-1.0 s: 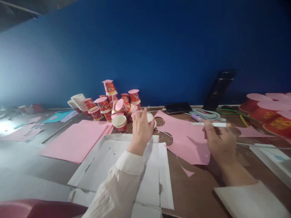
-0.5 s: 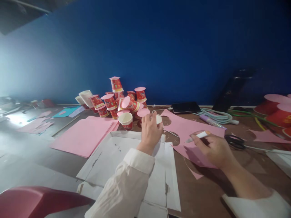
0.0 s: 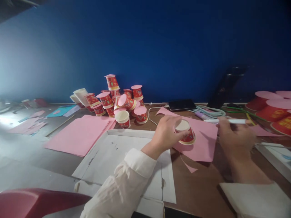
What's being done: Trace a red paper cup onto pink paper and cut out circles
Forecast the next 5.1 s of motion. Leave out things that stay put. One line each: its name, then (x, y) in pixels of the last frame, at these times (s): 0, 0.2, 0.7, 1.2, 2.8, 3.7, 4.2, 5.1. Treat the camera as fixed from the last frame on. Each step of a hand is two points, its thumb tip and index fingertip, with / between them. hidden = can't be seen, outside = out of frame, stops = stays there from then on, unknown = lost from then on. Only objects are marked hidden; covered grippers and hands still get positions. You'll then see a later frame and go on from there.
red paper cup: (185, 133) (188, 137) (192, 142) (193, 142) (193, 142) (195, 142) (195, 143) (191, 145)
white marker with orange end: (229, 121) (225, 121) (224, 121) (223, 121) hidden (177, 152) (178, 151) (183, 163)
left hand: (189, 131)/(184, 120) (194, 139)/(190, 125) (196, 146)/(194, 132) (198, 144)/(191, 136) (186, 134)/(188, 139) (184, 146)/(188, 142) (195, 144)/(190, 143) (191, 142)/(188, 144)

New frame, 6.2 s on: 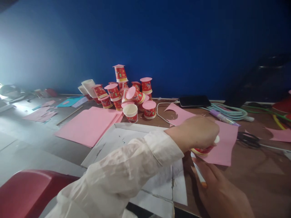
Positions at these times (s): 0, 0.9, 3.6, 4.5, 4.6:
red paper cup: (206, 147) (205, 147) (159, 117) stops
white marker with orange end: (198, 170) (205, 174) hidden (206, 139) (206, 139)
left hand: (206, 140)/(202, 141) (207, 140)/(203, 140) (180, 142)/(181, 144) (184, 159)/(182, 162) (184, 159)/(182, 162)
right hand: (206, 176)/(192, 160) (209, 181)/(198, 163) unknown

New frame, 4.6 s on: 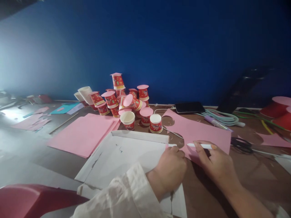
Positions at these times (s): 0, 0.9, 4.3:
white marker with orange end: (202, 146) (200, 146) outside
left hand: (182, 167)/(181, 170) (183, 166)/(181, 170) (252, 217)/(240, 209)
right hand: (196, 143)/(193, 144) (194, 144)/(192, 145) (287, 143)/(283, 144)

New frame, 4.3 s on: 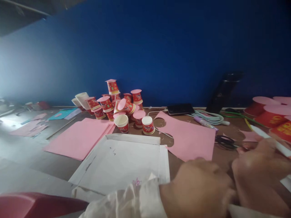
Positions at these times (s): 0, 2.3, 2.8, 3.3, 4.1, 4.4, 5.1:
white marker with orange end: (271, 140) (256, 139) (233, 140) (211, 142) (195, 145) (195, 141) (196, 137)
pink paper sheet with circular cutouts: (189, 138) hidden (191, 123) stops
small orange marker cap: hidden hidden (213, 142) (172, 126) (177, 131) (176, 129) (178, 128)
right hand: (257, 138)/(255, 139) (244, 136)/(242, 132) unknown

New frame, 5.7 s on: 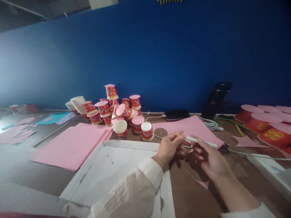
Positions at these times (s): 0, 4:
pink paper sheet with circular cutouts: (192, 130) (167, 129)
black-handled scissors: (224, 148) (213, 141)
left hand: (185, 135)/(184, 133) (177, 129)/(173, 136)
right hand: (197, 138)/(194, 136) (211, 141)/(210, 136)

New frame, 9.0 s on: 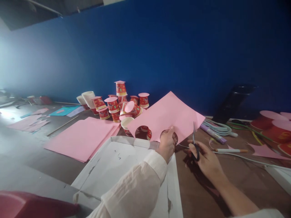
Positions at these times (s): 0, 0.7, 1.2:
pink paper sheet with circular cutouts: (168, 118) (165, 123) (165, 122)
left hand: (174, 122)/(170, 134) (188, 131)/(179, 140) (187, 133)/(179, 141)

